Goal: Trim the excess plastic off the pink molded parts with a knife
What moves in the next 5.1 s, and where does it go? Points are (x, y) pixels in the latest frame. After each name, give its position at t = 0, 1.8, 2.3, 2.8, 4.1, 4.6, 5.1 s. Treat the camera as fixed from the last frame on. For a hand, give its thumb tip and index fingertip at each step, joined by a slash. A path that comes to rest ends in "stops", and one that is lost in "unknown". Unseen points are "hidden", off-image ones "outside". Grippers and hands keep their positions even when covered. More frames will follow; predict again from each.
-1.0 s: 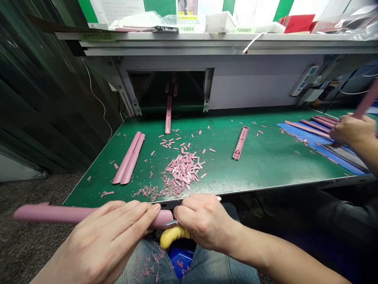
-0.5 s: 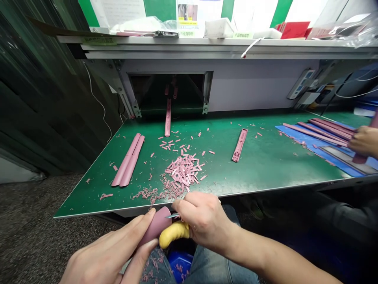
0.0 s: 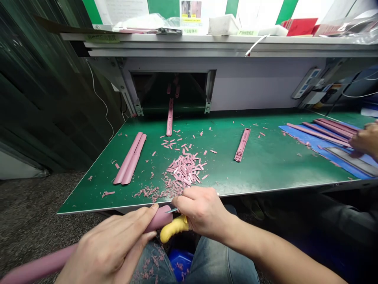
small trimming knife: (177, 209) (175, 159) (204, 189) (185, 202) (181, 189) (181, 184) (174, 193)
long pink molded shell: (92, 247) (250, 146) stops
long pink molded shell: (170, 117) (157, 150) (180, 188) (146, 217) hidden (163, 221) (161, 231)
left hand: (146, 240)/(160, 213) (137, 157)/(147, 156) unknown
right hand: (165, 221)/(184, 213) (160, 167)/(169, 169) (177, 192)/(179, 200) (189, 203)/(176, 192) (184, 197)/(171, 183) (169, 193)/(178, 190) (164, 208)/(180, 203)

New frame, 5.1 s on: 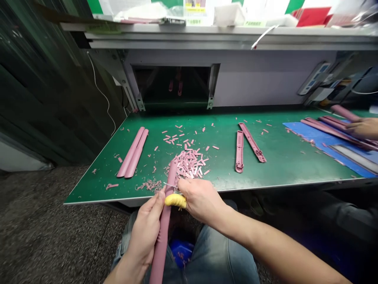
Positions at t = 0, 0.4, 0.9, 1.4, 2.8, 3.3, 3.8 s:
small trimming knife: (177, 187) (159, 274) (168, 198) (192, 155) (178, 275) (180, 164) (183, 170)
long pink molded shell: (164, 222) (152, 200) (156, 206) (171, 212) (150, 201) (156, 208) (166, 209)
left hand: (167, 193)/(171, 190) (148, 161)/(155, 165) (157, 166)/(162, 169) (174, 183)/(175, 185) (151, 157)/(151, 154) (162, 175)/(164, 168) (169, 191)/(172, 183)
right hand: (167, 201)/(182, 197) (160, 283)/(169, 273) (171, 204)/(169, 192) (194, 161)/(191, 154) outside (178, 171)/(171, 173) (173, 175)/(181, 187)

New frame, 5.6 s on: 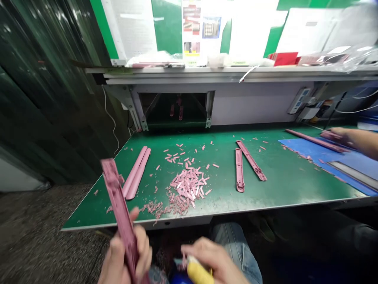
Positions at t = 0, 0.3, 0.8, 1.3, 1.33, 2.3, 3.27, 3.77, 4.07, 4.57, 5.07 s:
small trimming knife: (186, 263) (166, 239) (170, 235) (214, 248) (211, 253) (182, 233) (182, 239) (179, 234) (178, 226) (210, 187) (165, 248)
long pink molded shell: hidden (86, 173) (84, 203) (51, 211) (53, 204) (114, 208) (105, 272) (135, 258) (149, 251) (167, 242) (153, 209)
right hand: (186, 267)/(180, 253) (170, 246)/(166, 236) (174, 242)/(171, 239) (203, 242)/(206, 254) (199, 254)/(203, 263) (184, 249)/(181, 236) (179, 238)/(185, 241) (178, 231)/(186, 235) (177, 221)/(182, 226) (201, 187)/(198, 200) outside/(169, 258)

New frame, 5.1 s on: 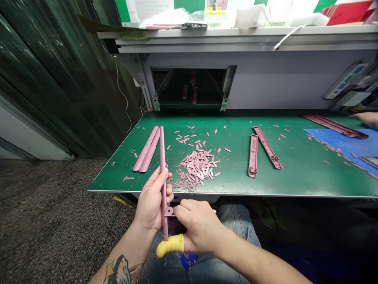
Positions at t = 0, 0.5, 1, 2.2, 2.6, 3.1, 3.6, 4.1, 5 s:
small trimming knife: (176, 215) (178, 213) (184, 260) (303, 171) (236, 105) (194, 92) (233, 136) (211, 159) (211, 187)
long pink molded shell: (164, 183) (163, 184) (159, 185) (247, 161) (294, 164) stops
long pink molded shell: (195, 95) (195, 95) (195, 95) (195, 95) (195, 95) (197, 113) (202, 158) (172, 195) hidden
left hand: (170, 169)/(169, 169) (161, 169)/(171, 162) (160, 168)/(168, 161) (274, 146)/(267, 143) (254, 154)/(251, 151) unknown
right hand: (158, 256)/(180, 224) (163, 261)/(176, 221) (188, 247)/(163, 264) (286, 168)/(277, 161) (228, 109)/(227, 113) (189, 97)/(192, 97) (210, 151)/(216, 159) (210, 165)/(208, 171) (207, 195)/(201, 183)

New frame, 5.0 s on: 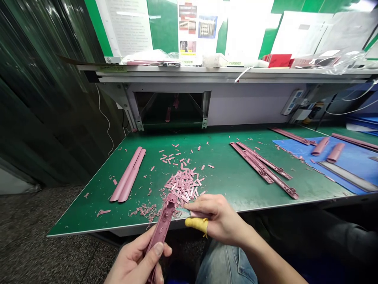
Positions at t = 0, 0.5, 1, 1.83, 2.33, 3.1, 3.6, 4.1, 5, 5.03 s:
small trimming knife: (191, 214) (193, 219) (191, 206) (182, 219) (194, 212) (188, 212) (185, 219) (189, 199) (171, 218) (170, 221)
long pink molded shell: hidden hidden (146, 235) hidden hidden (136, 247) (130, 251) (149, 243) (159, 250) (158, 251)
right hand: (187, 224)/(182, 210) (194, 215)/(188, 222) (182, 223)/(182, 217) (181, 217)/(187, 221) (175, 225)/(181, 204) (178, 238)/(188, 211) (177, 225)/(187, 217) (184, 204)/(183, 214) (171, 222)/(178, 223) (169, 226)/(177, 227)

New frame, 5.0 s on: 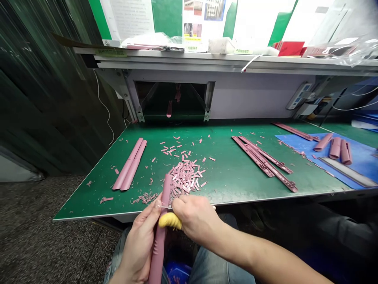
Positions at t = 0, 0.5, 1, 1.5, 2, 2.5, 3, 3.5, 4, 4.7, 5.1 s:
small trimming knife: (171, 208) outside (178, 181) (168, 197) outside (182, 183) (180, 183) (178, 203) (214, 201) (161, 250) (164, 237)
long pink molded shell: (160, 235) (149, 213) (156, 225) (154, 239) (145, 214) (149, 233) (157, 235) (159, 232) (106, 201) (77, 193) (75, 203)
left hand: (164, 203)/(165, 195) (147, 164)/(151, 168) (164, 190)/(164, 182) (164, 188)/(164, 179) (144, 161)/(149, 158) (158, 178)/(160, 172) (163, 210)/(166, 198) (165, 212)/(165, 201) (126, 228)/(104, 203) (106, 241)/(110, 192) (111, 252)/(120, 195)
right hand: (171, 212)/(179, 214) outside (165, 191)/(179, 188) (165, 204)/(174, 203) outside/(167, 283) (167, 202)/(177, 194) (162, 208)/(181, 193) (174, 210)/(173, 207) (214, 206)/(208, 194) (165, 255)/(161, 249) (167, 241)/(166, 239)

